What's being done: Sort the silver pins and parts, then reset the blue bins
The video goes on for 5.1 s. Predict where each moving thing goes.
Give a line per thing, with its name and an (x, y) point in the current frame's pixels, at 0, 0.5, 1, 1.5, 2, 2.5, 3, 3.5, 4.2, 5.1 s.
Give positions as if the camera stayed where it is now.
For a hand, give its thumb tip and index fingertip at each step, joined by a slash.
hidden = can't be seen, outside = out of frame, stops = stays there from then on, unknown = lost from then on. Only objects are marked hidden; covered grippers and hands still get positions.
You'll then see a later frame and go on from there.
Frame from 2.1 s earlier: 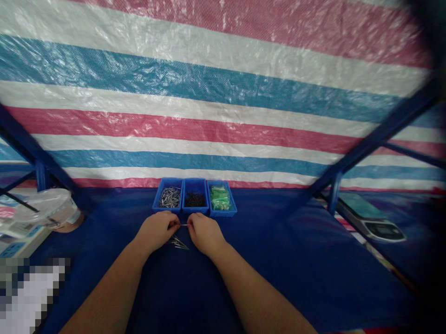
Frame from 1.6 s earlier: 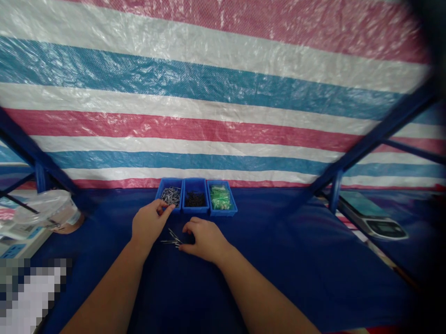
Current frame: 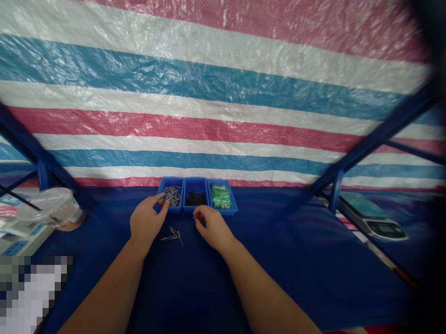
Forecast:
silver pin: (194, 218) (188, 218) (171, 202) hidden hidden hidden hidden hidden hidden hidden
silver pin: hidden hidden hidden hidden (190, 218) (189, 216) (185, 217) (175, 208) hidden hidden
silver pin: hidden hidden hidden hidden hidden hidden hidden (186, 219) (186, 211) (177, 209)
silver pin: hidden hidden hidden hidden (173, 243) (173, 243) (173, 243) (173, 243) (173, 243) (178, 231)
silver pin: hidden hidden hidden hidden (175, 251) (175, 251) (175, 251) (175, 251) (175, 251) (179, 235)
left hand: (167, 200)/(165, 193) (187, 219)/(187, 224) (172, 202)/(164, 214) (182, 221)/(184, 220) (175, 204)/(175, 204) (184, 218)/(188, 214) (182, 218)/(178, 227) (178, 209)/(174, 215) (179, 213)/(179, 214) (177, 211)/(175, 214)
right hand: (200, 219)/(195, 217) (193, 216)/(191, 213) (179, 238)/(180, 229) (193, 222)/(191, 223) (194, 219)/(192, 219) (190, 221)/(193, 222) (189, 220)/(188, 215) (193, 220)/(193, 221) (192, 216)/(190, 212) (184, 232)/(184, 231)

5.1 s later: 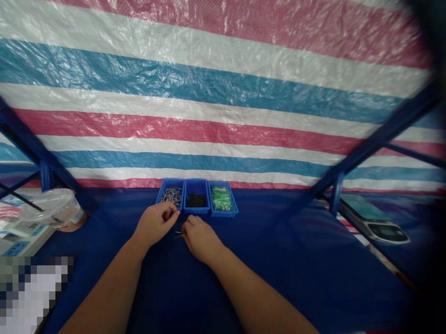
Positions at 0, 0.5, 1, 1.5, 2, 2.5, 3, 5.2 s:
blue plastic bin: (171, 194) (171, 194) (171, 194) (171, 194) (171, 194) (171, 194) (171, 194) (169, 232)
blue plastic bin: (197, 196) (197, 196) (197, 196) (197, 196) (197, 196) (197, 196) (197, 196) (201, 219)
silver pin: (179, 237) (186, 230) (188, 230) (189, 228) (186, 224) (178, 200) hidden hidden
left hand: (177, 213)/(175, 215) (183, 232)/(184, 229) (182, 229)/(179, 229) (176, 226)/(176, 230) (180, 220)/(180, 219) (177, 200)/(171, 207) (159, 206)/(155, 199) (177, 253)/(162, 222)
right hand: (184, 234)/(184, 233) (190, 229)/(189, 228) (193, 231)/(190, 230) (197, 228)/(195, 227) (197, 225)/(193, 226) (194, 224)/(191, 212) (201, 218)/(201, 206) (198, 237)/(211, 224)

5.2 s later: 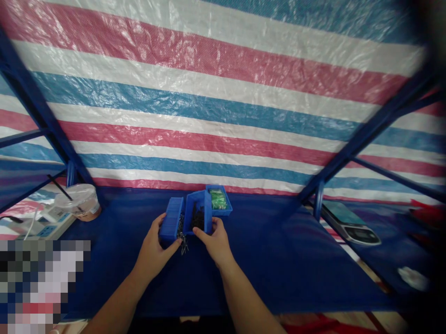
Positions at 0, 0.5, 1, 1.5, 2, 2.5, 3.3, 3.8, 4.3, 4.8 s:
blue plastic bin: (172, 221) (173, 218) (176, 216) (169, 215) (168, 215) (167, 215) (167, 213) (172, 210) (176, 207) (181, 201)
blue plastic bin: (199, 213) (196, 211) (199, 212) (196, 212) (194, 211) (193, 210) (194, 210) (197, 210) (202, 209) (208, 210)
left hand: (178, 239)/(166, 214) (179, 237)/(169, 221) (177, 236)/(171, 227) (172, 232)/(164, 226) (172, 232)/(163, 226) (171, 232)/(162, 225) (171, 231)/(161, 225) (175, 230)/(166, 223) (178, 229)/(169, 222) (180, 224)/(173, 216)

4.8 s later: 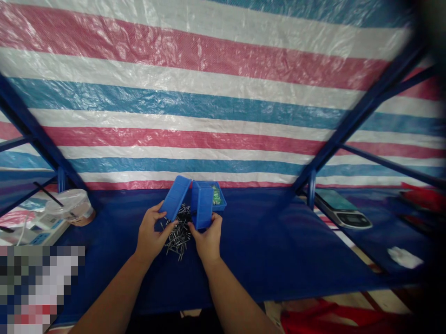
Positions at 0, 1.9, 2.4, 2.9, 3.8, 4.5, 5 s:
blue plastic bin: (175, 199) (141, 202) (137, 208) (128, 208) stops
blue plastic bin: (202, 206) (243, 212) (250, 220) stops
pile of silver pins and black parts: (179, 233) (179, 233) (179, 233) (179, 233) (178, 229) (174, 227) (173, 225)
left hand: (174, 221)/(166, 214) (132, 207)/(123, 211) (116, 207)/(114, 204) (117, 209)/(109, 213) (186, 209)/(188, 205) (175, 205)/(182, 207) (89, 221)/(103, 201)
right hand: (193, 222)/(208, 215) (250, 222)/(257, 218) (262, 227)/(265, 224) (264, 228)/(273, 228) (173, 247)/(189, 217) (179, 241)/(186, 215) (182, 234)/(189, 213)

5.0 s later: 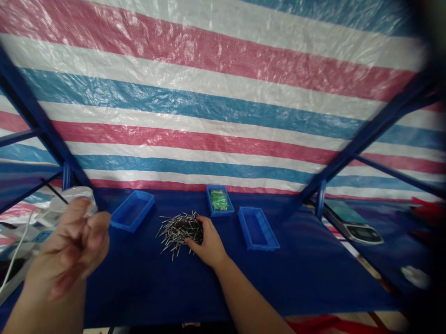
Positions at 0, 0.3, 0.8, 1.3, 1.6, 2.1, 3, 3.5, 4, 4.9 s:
left hand: (100, 229)/(113, 205) (174, 220)/(174, 213) (188, 233)/(187, 218) (184, 240)/(178, 217) (185, 238)/(180, 214) (176, 225)/(176, 221) (180, 247)/(183, 213) (183, 247)/(190, 213) (183, 243)/(189, 214) (181, 255)/(184, 216)
right hand: (189, 240)/(196, 218) (184, 245)/(196, 216) (186, 242)/(190, 223) (188, 241)/(193, 221) (191, 239)/(193, 220) (191, 238)/(194, 223) (184, 254)/(191, 221) (188, 246)/(192, 221) stops

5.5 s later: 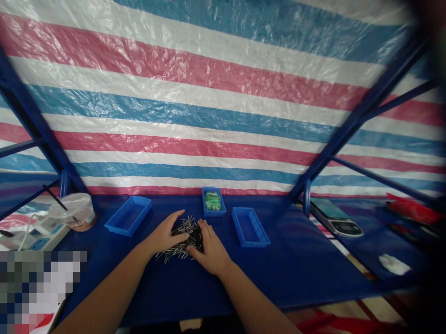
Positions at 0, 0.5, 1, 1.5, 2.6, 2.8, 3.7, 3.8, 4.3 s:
blue plastic bin: (129, 215) (129, 215) (132, 214) (129, 215) (168, 200) (170, 198) stops
blue plastic bin: (250, 227) (250, 227) (230, 217) (188, 198) (191, 200) stops
blue bin of green parts: (213, 202) (213, 202) (213, 202) (213, 202) (213, 202) (213, 202) (214, 201) (213, 201) (225, 217)
left hand: (187, 235)/(186, 211) (195, 237)/(197, 216) (135, 225)/(134, 214) (125, 235)/(127, 226) (171, 213)/(174, 212) (176, 212)/(180, 206) (185, 210)/(189, 207) (186, 210)/(189, 207) (188, 234)/(191, 224)
right hand: (189, 248)/(196, 222) (249, 250)/(249, 235) (242, 236)/(239, 230) (190, 209)/(187, 209) (190, 215)/(187, 209) (192, 213)/(188, 212) (223, 204)/(223, 208) (223, 205)/(223, 209) (235, 222)/(237, 218)

